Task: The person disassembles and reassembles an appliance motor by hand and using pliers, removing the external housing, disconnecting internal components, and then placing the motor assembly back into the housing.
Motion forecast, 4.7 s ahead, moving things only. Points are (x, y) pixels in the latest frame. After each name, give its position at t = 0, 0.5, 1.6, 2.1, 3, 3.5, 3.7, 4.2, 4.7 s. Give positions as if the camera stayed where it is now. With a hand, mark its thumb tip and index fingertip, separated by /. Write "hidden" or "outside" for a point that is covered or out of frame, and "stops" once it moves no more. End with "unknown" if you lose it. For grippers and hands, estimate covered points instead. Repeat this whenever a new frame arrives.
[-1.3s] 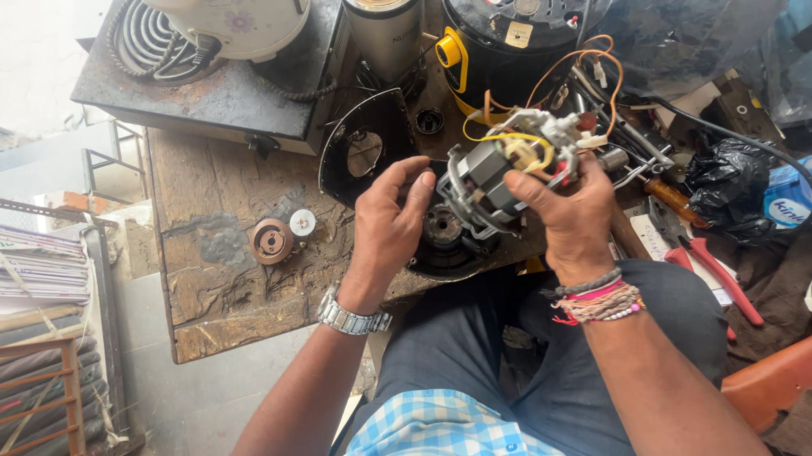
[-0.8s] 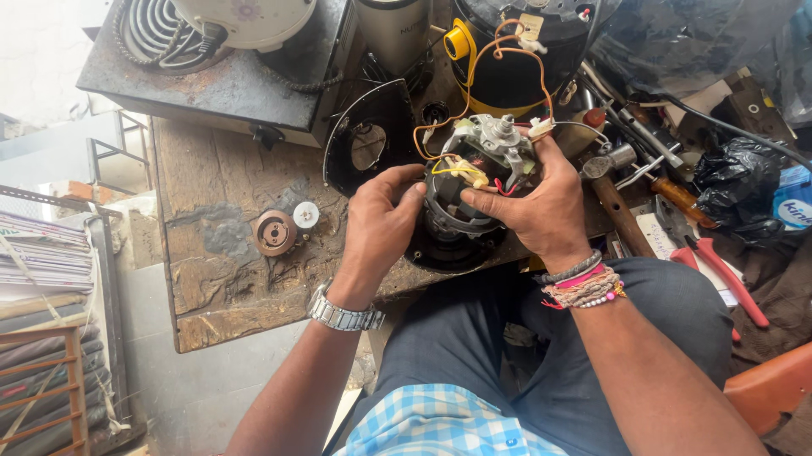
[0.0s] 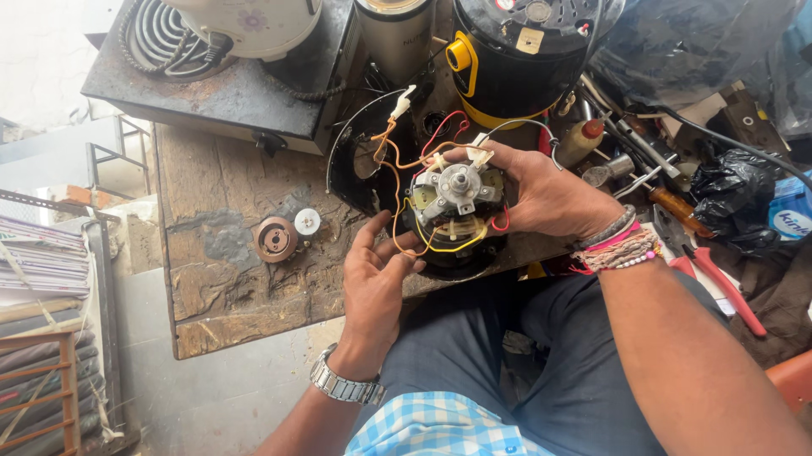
electric motor assembly with wires: (457, 203) (448, 185) (454, 173) (456, 191) (453, 204) (445, 221) (457, 198) (451, 200) (500, 191)
curved black housing shell with hole: (368, 152) (368, 152) (368, 152) (368, 152) (368, 152) (368, 152) (368, 152) (368, 152) (399, 181)
round black housing base: (454, 251) (466, 241) (487, 237) (478, 246) (452, 256) (458, 258) (461, 259) (492, 222) (492, 222)
left hand: (408, 252)/(388, 212) (406, 249)/(388, 210) (407, 231)/(398, 209) (423, 250)/(416, 226) (422, 251)/(407, 221) (421, 265)/(414, 229) (424, 270)/(411, 229) (332, 203)/(292, 177) (429, 238)/(393, 201)
right hand: (475, 233)/(442, 156) (471, 215)/(428, 137) (447, 180)/(435, 108) (462, 222)/(444, 144) (435, 247)/(450, 148) (428, 263)/(429, 165) (435, 244)/(445, 139) (430, 239)/(441, 148) (514, 235)/(480, 118)

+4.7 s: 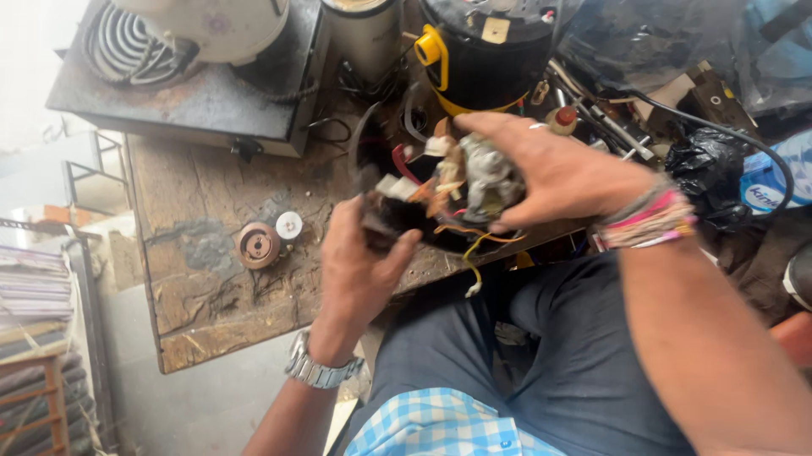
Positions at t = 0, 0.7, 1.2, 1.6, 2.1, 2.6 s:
electric motor assembly with wires: (482, 184) (536, 143) (511, 162) (476, 175) stops
curved black housing shell with hole: (381, 177) (465, 124) (434, 133) (381, 162) stops
left hand: (413, 233)/(377, 198) (483, 188)/(459, 127) (453, 199)/(432, 136) (400, 228)/(378, 185) (425, 238)/(413, 227) (439, 228)/(432, 209)
right hand: (497, 227)/(459, 112) (536, 183)/(535, 84) (507, 201)/(510, 92) (470, 231)/(474, 117) (472, 199)/(476, 135) (537, 148)/(560, 90)

